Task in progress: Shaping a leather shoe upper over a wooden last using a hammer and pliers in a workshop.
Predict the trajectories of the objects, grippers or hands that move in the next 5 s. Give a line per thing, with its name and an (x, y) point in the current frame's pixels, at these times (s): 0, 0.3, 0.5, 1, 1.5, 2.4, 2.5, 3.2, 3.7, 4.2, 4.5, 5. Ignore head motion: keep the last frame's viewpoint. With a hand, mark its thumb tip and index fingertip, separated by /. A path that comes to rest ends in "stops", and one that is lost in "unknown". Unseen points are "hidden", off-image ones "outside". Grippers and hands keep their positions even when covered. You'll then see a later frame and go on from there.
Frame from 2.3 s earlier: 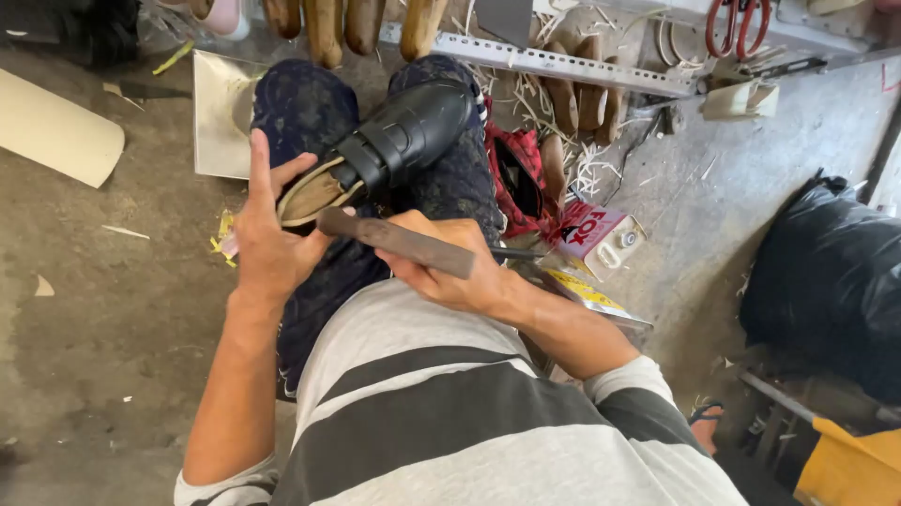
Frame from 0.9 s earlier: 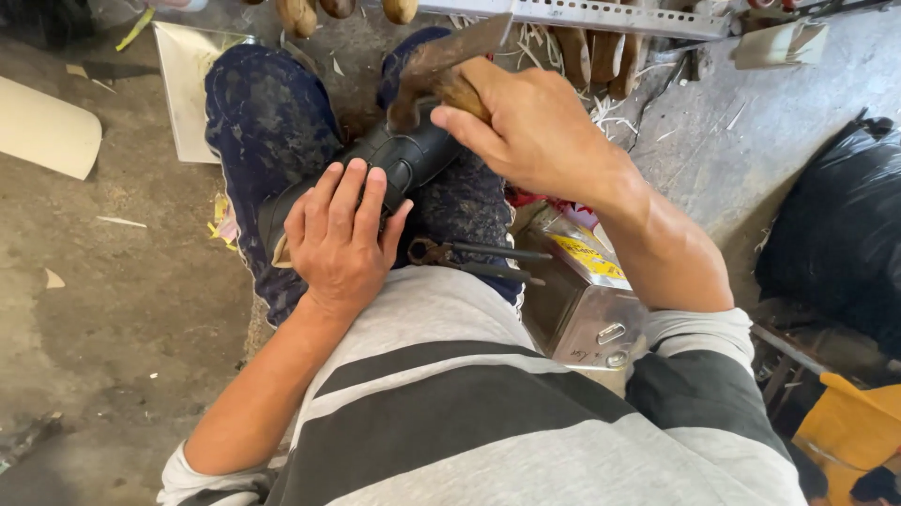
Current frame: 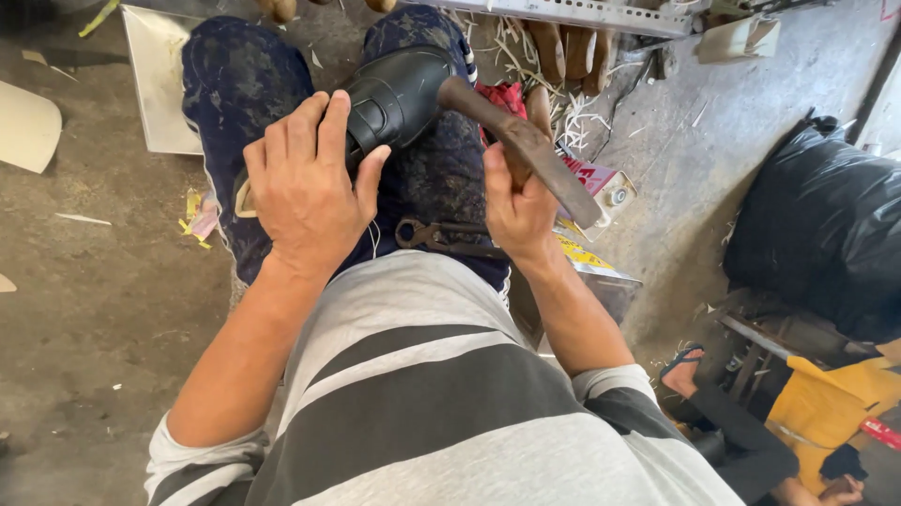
black leather shoe on a wooden last: (355, 129) (346, 138) (341, 140) (246, 177) (390, 172) (367, 173) (374, 172) (370, 186) (380, 185) (391, 157) (387, 171) (371, 173)
wooden-handled cobbler's hammer: (524, 152) (593, 38) outside outside stops
dark metal pincer pliers: (448, 239) (448, 239) (448, 239) (448, 239) (542, 326) (451, 226) (457, 227) (525, 254) (449, 193) (438, 184) (429, 195) (420, 163)
left hand: (385, 144)/(341, 98) (397, 227)/(376, 202) (373, 205)/(372, 174) (199, 202)/(254, 132) (421, 181)/(366, 133) (368, 135)/(327, 84) (380, 135)/(338, 88) (364, 124)/(335, 82) (372, 145)/(356, 85) (397, 150)/(371, 93) (388, 147)/(372, 91) (350, 128)/(341, 83)
right hand: (494, 153)/(514, 115) (565, 42)/(569, 27) outside (483, 174)/(490, 167) (587, 300)/(542, 290) (425, 240)/(455, 236) (430, 241)/(458, 236) (517, 238)/(492, 235) (468, 192)/(465, 155) (511, 166)/(517, 180) (477, 203)/(481, 176) (447, 181)/(435, 196)

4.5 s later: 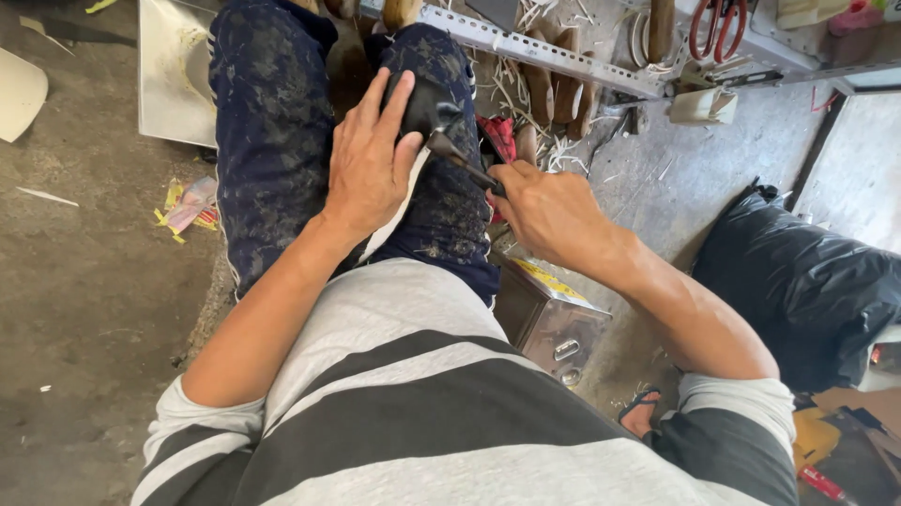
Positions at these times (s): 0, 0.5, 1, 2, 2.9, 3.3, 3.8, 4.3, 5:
black leather shoe on a wooden last: (408, 157) (398, 152) (411, 127) (394, 164) (418, 144) (417, 139) (405, 158) (414, 146) (414, 130)
dark metal pincer pliers: (470, 166) (460, 151) (487, 127) (486, 185) (481, 164) (467, 176) (467, 155) (484, 140) (482, 138)
left hand: (414, 133)/(407, 77) (385, 106)/(384, 62) (411, 116)/(407, 66) (394, 135)/(390, 70) (420, 136)/(413, 85) (422, 131)/(408, 82) (410, 121)/(409, 76) (413, 117)/(417, 73) (419, 119)/(421, 85)
right hand: (491, 198)/(497, 174) (470, 169)/(451, 187) (505, 145)/(520, 166) (478, 204)/(462, 194) (526, 167)/(500, 143) (483, 194)/(496, 184) (480, 174)/(464, 150) (501, 159)/(476, 133) (531, 141)/(501, 121)

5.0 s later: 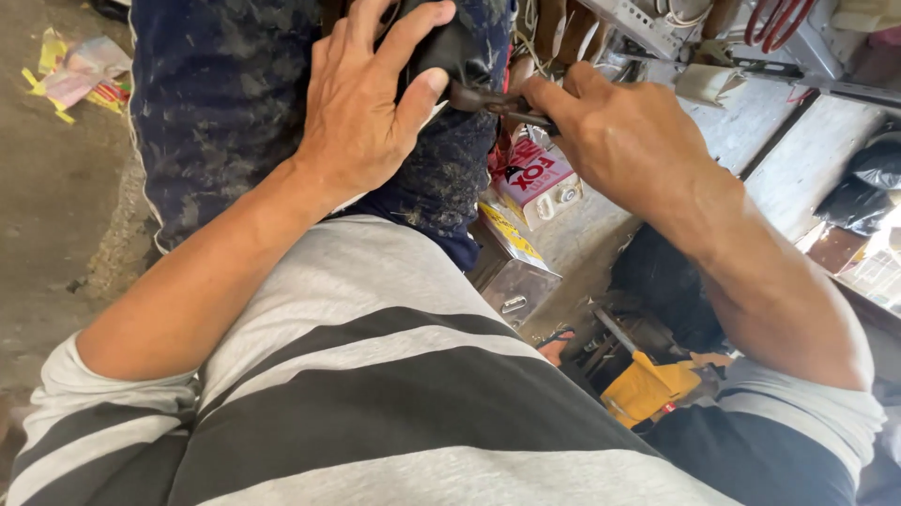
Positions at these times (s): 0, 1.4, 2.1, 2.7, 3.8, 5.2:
black leather shoe on a wooden last: (427, 82) (419, 89) (400, 100) (442, 96) (398, 120) (430, 68)
dark metal pincer pliers: (507, 107) (482, 137) (484, 101) (493, 160) (490, 113) (501, 141)
left hand: (438, 72)/(446, 14) (445, 72)/(443, 13) (424, 41)/outside (466, 96)/(463, 29) (421, 49)/(444, 1) (453, 67)/(453, 5)
right hand: (562, 120)/(534, 86) (487, 159)/(497, 128) (492, 121)/(502, 143) (498, 178)/(517, 171) (498, 132)/(484, 155) (501, 153)/(530, 155)

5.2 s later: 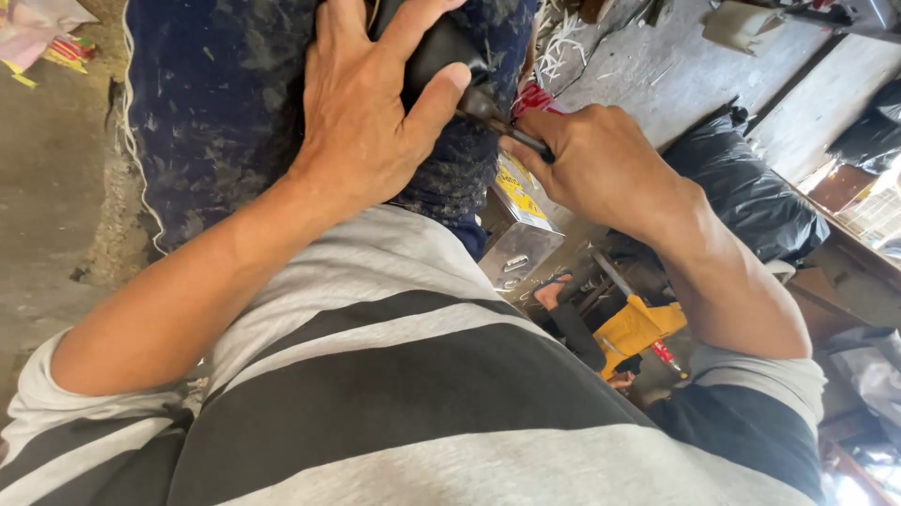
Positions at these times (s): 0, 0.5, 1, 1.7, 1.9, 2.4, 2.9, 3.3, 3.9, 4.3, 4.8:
black leather shoe on a wooden last: (429, 70) (394, 123) (413, 131) (407, 111) (405, 103) (416, 110) (384, 110) (379, 151) (379, 148) (366, 151) (369, 144)
wooden-handled cobbler's hammer: hidden hidden hidden hidden outside (750, 29) (658, 4) (575, 157) (486, 139) (536, 163) (496, 132)
dark metal pincer pliers: (507, 129) (475, 135) (465, 136) (439, 210) stops
left hand: (455, 71)/outside (436, 73)/outside (448, 81)/(454, 4) (458, 95)/(451, 19) (458, 91)/outside (461, 85)/outside (443, 72)/outside (439, 82)/(445, 4) (428, 78)/outside (429, 76)/outside (433, 72)/outside
right hand: (507, 146)/(538, 146) (476, 160)/(457, 160) (460, 153)/(473, 141) outside outside (706, 74)/(656, 38) (606, 38)/(593, 49) (539, 186)/(527, 162) (452, 159)/(459, 135) (494, 172)/(492, 155) (459, 151)/(459, 136)

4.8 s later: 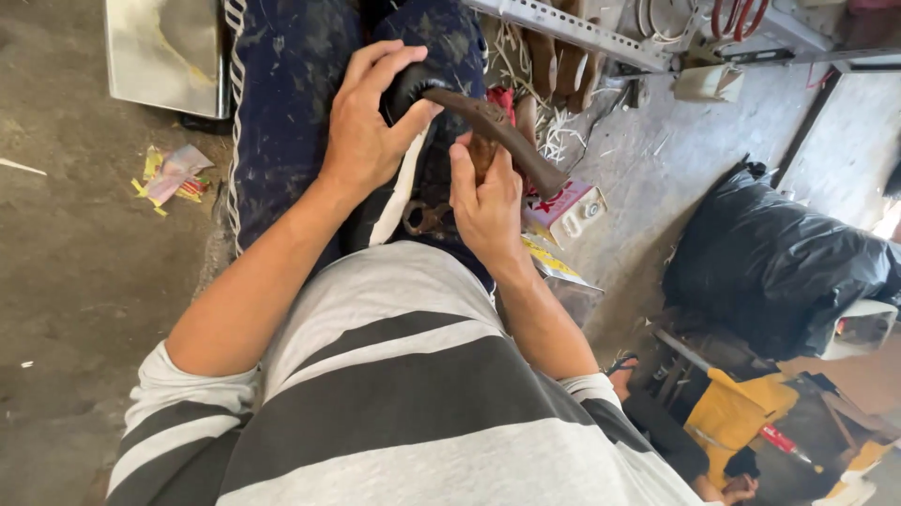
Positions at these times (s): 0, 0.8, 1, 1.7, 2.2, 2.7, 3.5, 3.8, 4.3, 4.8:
black leather shoe on a wooden last: (397, 160) (395, 159) (397, 158) (363, 132) (367, 125) (360, 120) (363, 121) (366, 125) (390, 140) (405, 142)
wooden-handled cobbler's hammer: (486, 135) (495, 160) (509, 127) (578, 134) (594, 140) (498, 101) (528, 95) (538, 124) (563, 154) (574, 169)
left hand: (434, 101)/(423, 53) (433, 101)/(423, 50) (449, 98)/(426, 47) (435, 146)/(387, 60) (444, 134)/(380, 65) (438, 134)/(388, 55) (441, 139)/(384, 68) (444, 141)/(384, 72) (476, 143)/(424, 89) (476, 144)/(437, 39)
right hand: (459, 149)/(461, 146) (473, 160)/(481, 152) (482, 150)/(482, 169) (553, 148)/(555, 111) (566, 143)/(559, 145) (465, 111)/(487, 104) (507, 106)/(513, 95) (513, 127)/(520, 104) (542, 160)/(544, 161) (545, 170)/(555, 141)

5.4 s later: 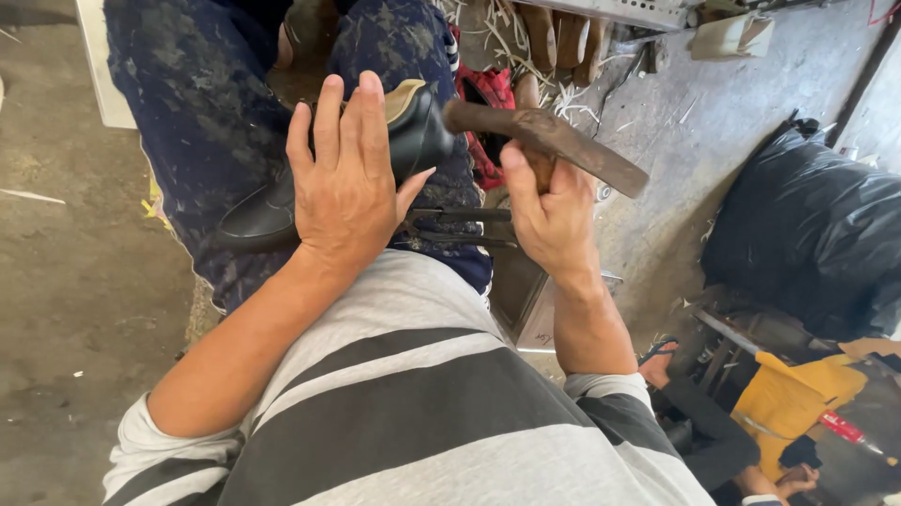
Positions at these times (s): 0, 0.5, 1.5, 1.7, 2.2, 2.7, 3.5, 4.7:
black leather shoe on a wooden last: (345, 169) (378, 117) (384, 104) (325, 139) (258, 171) (288, 176) (342, 118) (339, 157)
wooden-handled cobbler's hammer: (541, 146) (542, 87) outside outside (774, 161) (583, 43) outside outside
left hand: (436, 165)/(370, 85) (428, 110)/(364, 29) (432, 107)/(338, 8) (315, 60)/(326, 24) (195, 99)/(292, 67) (266, 92)/(228, 4) (313, 61)/outside (331, 23)/(329, 16)
right hand: (512, 157)/(523, 163) (514, 111)/(522, 87) (470, 13)/(480, 26) (513, 0)/(511, 14) (817, 180)/(775, 140) (538, 40)/(543, 81) (341, 63)/(364, 4) (406, 81)/(388, 57)

